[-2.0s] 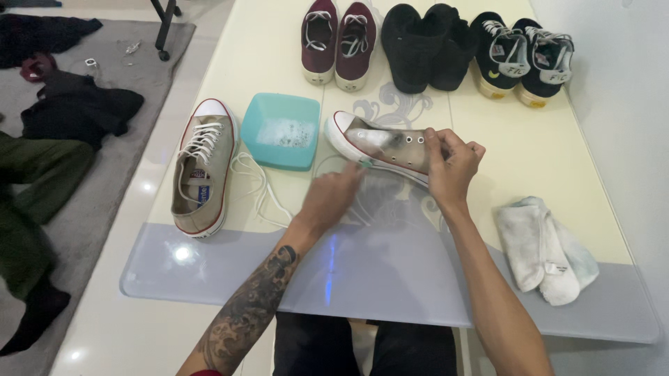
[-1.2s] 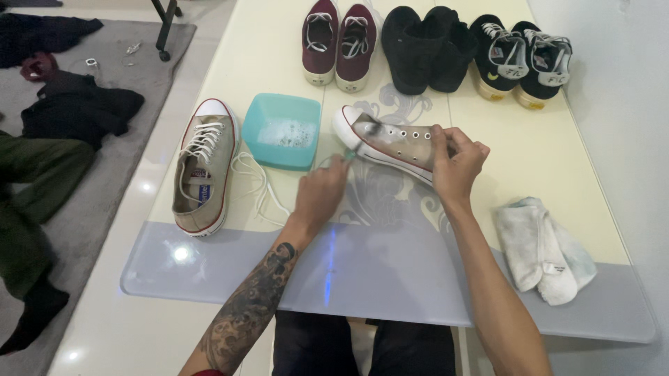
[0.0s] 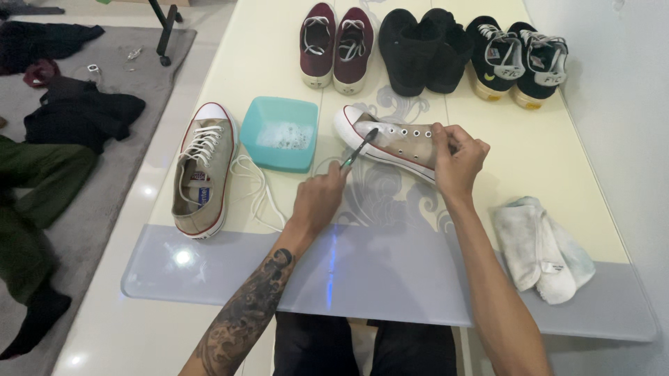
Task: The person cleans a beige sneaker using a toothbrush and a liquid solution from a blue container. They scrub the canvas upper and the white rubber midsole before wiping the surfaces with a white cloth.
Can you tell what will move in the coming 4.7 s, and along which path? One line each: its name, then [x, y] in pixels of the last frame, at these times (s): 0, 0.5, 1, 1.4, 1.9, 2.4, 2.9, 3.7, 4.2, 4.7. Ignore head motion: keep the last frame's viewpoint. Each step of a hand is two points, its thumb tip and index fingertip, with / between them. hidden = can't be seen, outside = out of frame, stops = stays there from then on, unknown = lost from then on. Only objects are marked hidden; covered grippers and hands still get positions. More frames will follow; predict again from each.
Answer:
green and black toothbrush: [356, 153] [344, 144] [361, 153] [370, 159] [370, 156] [351, 146] [377, 159] [370, 157] [356, 149] [374, 162]
left hand: [345, 169]/[333, 174] [341, 164]/[330, 167] [353, 172]/[342, 175] [353, 175]/[345, 178] [360, 173]/[347, 179] [346, 167]/[336, 173] [362, 174]/[354, 181] [357, 173]/[348, 179] [349, 167]/[337, 173] [362, 177]/[348, 182]

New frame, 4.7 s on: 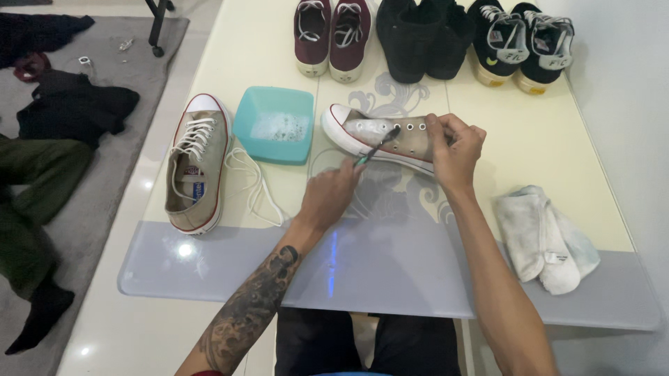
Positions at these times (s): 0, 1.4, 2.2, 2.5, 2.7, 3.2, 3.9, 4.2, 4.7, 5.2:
green and black toothbrush: [372, 151] [363, 140] [269, 123] [271, 128] [278, 131] [270, 119] [295, 127] [294, 126] [362, 138] [362, 143]
turquoise plastic container: [274, 124] [274, 124] [274, 124] [274, 124] [274, 124] [274, 124] [274, 117] [271, 110] stops
left hand: [360, 167]/[346, 173] [354, 159]/[342, 167] [267, 131]/[258, 134] [263, 132]/[257, 127] [262, 124]/[259, 120] [261, 123]/[250, 127] [285, 140]/[289, 156] [280, 137]/[285, 154] [345, 156]/[335, 165] [353, 164]/[340, 172]

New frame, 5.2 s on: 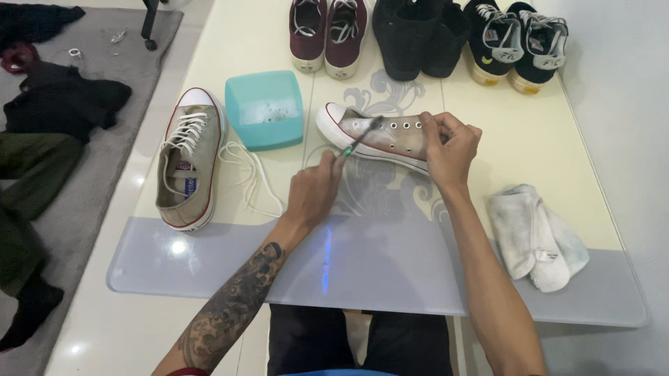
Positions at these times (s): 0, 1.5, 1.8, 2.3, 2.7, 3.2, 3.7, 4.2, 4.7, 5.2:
green and black toothbrush: [356, 141] [376, 152] [375, 150] [368, 146] [374, 150] [356, 139] [363, 147] [349, 140] [353, 146] [333, 139]
left hand: [347, 162]/[335, 169] [361, 172]/[350, 169] [359, 168]/[350, 169] [356, 165]/[345, 168] [360, 168]/[350, 171] [347, 164]/[335, 164] [353, 169]/[339, 172] [343, 167]/[330, 171] [342, 167]/[328, 170] [326, 163]/[312, 168]

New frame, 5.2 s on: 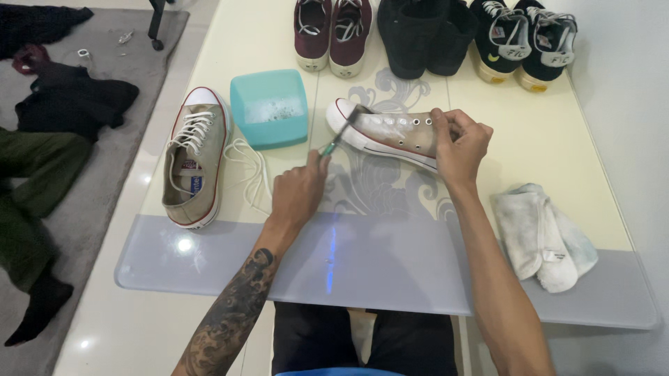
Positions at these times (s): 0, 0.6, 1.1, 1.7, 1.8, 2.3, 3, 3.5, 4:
green and black toothbrush: [337, 139] [333, 137] [347, 149] [364, 154] [349, 144] [358, 151] stops
left hand: [330, 162]/[316, 167] [327, 162]/[313, 167] [336, 169]/[322, 172] [347, 173]/[333, 177] [341, 167]/[327, 170] [345, 170]/[333, 171] stops
right hand: [439, 108]/[432, 125] [439, 108]/[433, 126] [438, 107]/[432, 124] [439, 110]/[434, 127] [438, 110]/[433, 127] [438, 108]/[433, 125] [434, 110]/[430, 128] [420, 121]/[421, 135] [414, 171]/[458, 112]

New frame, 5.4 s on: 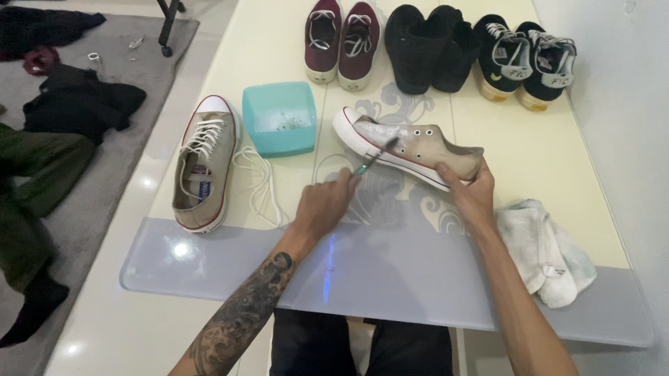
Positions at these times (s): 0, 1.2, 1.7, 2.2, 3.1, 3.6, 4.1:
green and black toothbrush: [371, 162] [364, 156] [366, 154] [356, 147] [369, 157] [341, 143] [346, 150]
left hand: [357, 182]/[345, 185] [352, 176]/[338, 178] [353, 177]/[341, 178] [347, 170]/[335, 173] [354, 176]/[341, 179] [338, 165]/[323, 166] [338, 169]/[324, 175]
right hand: [434, 166]/[457, 152] [436, 163]/[467, 150] [443, 160]/[484, 151] stops

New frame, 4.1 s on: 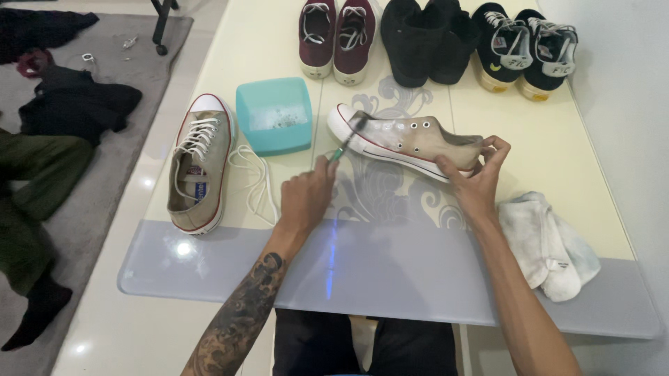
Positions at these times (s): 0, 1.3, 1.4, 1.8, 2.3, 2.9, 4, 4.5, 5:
green and black toothbrush: [344, 146] [354, 147] [348, 145] [358, 151] [369, 154] [377, 164] [374, 155] [364, 152] [376, 157]
left hand: [336, 166]/[322, 172] [349, 168]/[334, 175] [344, 168]/[330, 174] [349, 172]/[334, 178] [356, 176]/[341, 181] [359, 181]/[346, 184] [361, 173]/[349, 173] [354, 173]/[341, 178] [362, 178]/[348, 181]
right hand: [439, 156]/[486, 143] [436, 159]/[485, 143] [435, 159]/[485, 143] [428, 162]/[481, 144] [429, 161]/[481, 143] [428, 161]/[479, 143] [426, 163]/[476, 144] [429, 158]/[478, 142] [435, 154]/[481, 139]

